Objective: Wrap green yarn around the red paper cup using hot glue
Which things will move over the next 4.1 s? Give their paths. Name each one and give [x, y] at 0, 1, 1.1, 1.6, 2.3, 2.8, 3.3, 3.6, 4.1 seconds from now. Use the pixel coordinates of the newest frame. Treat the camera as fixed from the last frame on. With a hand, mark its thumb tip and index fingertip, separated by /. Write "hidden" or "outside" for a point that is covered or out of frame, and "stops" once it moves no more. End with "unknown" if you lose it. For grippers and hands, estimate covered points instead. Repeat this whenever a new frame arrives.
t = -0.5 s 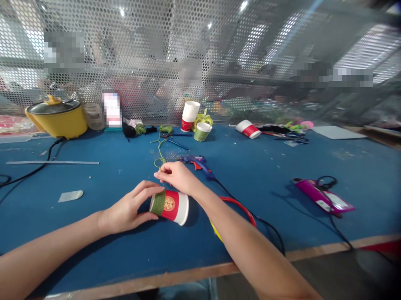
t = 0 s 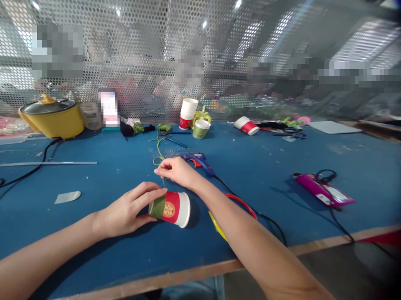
red paper cup partly wrapped in green yarn: [170, 208] [156, 184] [157, 186] [155, 182] [154, 183] [154, 183] [153, 181] stops
blue hot glue gun: [197, 160] [195, 159] [195, 159] [184, 162] [184, 170] [185, 172] [185, 174] stops
left hand: [156, 214]/[167, 191] [143, 189]/[149, 176] [144, 192]/[150, 177] [145, 190]/[149, 176] [145, 190]/[148, 174] [146, 190]/[148, 174] [146, 190]/[147, 172] stops
right hand: [153, 171]/[160, 176] [200, 168]/[202, 167] [200, 166]/[202, 163] [182, 173]/[179, 172] [180, 178]/[177, 179] [180, 180]/[180, 183] [181, 182]/[179, 183] [181, 183]/[181, 184] [181, 184]/[180, 187]

